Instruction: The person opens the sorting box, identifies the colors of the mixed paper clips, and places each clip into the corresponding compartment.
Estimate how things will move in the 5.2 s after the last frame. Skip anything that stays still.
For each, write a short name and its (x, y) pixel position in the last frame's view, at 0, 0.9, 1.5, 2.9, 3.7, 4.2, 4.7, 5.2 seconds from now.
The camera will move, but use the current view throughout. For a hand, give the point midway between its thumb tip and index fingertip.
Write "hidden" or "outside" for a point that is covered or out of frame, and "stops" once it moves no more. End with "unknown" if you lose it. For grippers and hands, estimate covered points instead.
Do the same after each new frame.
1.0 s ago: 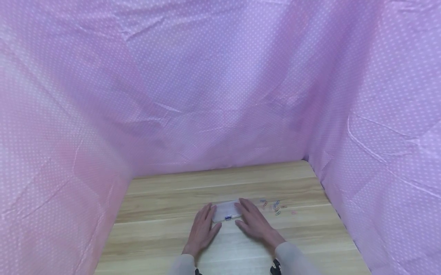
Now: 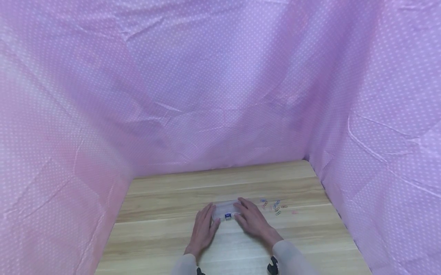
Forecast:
right hand: (233, 211) (230, 212) (226, 214) (228, 216) (228, 221) (228, 226) (228, 229) (233, 218)

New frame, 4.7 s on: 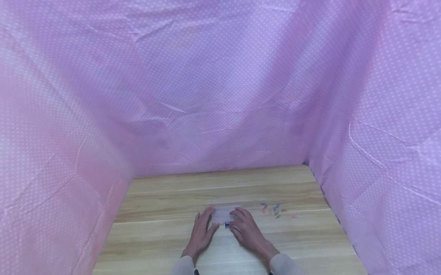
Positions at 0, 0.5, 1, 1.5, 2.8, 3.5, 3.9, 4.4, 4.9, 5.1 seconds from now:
right hand: (228, 231) (233, 219) (237, 216) (238, 216) (240, 213) (240, 210) (241, 208) (240, 203) stops

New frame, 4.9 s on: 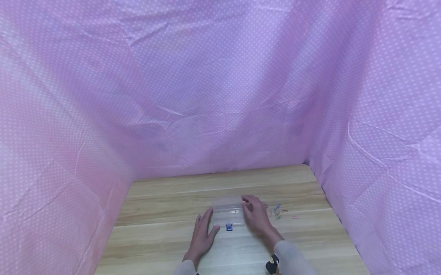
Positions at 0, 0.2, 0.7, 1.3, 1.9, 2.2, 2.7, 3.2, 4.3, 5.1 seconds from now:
right hand: (241, 203) (240, 204) (238, 210) (237, 214) (237, 215) (237, 214) (237, 214) (240, 213) (274, 215) (278, 220)

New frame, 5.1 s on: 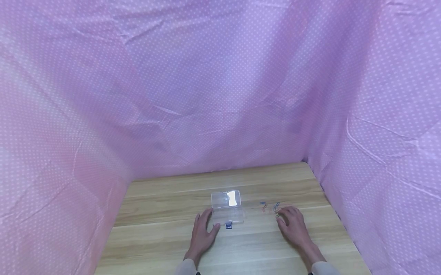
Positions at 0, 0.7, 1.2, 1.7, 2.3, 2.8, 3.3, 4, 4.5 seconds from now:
green paper clip: (278, 215) (277, 216) (276, 217) (276, 216) (277, 214) (272, 213) (261, 211) (247, 208) (243, 207)
right hand: (278, 218) (277, 220) (277, 220) (277, 220) (277, 218) (272, 216) (261, 214) (248, 212) (243, 211)

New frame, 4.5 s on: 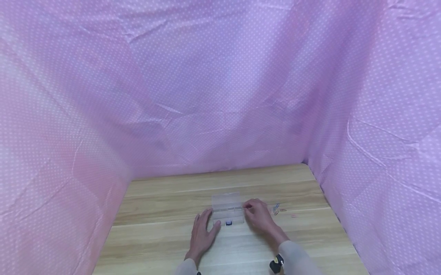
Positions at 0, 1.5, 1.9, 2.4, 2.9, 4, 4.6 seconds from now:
right hand: (243, 211) (240, 211) (246, 211) (260, 212) (280, 212) (295, 218) (295, 219)

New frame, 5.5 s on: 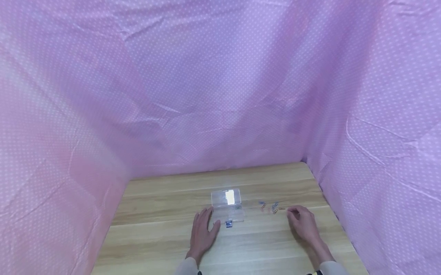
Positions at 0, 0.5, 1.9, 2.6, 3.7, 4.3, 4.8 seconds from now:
pink paper clip: (287, 210) (274, 209) (242, 208) (232, 205) stops
right hand: (289, 215) (275, 213) (241, 213) (231, 209) (228, 208) (231, 205) (243, 207)

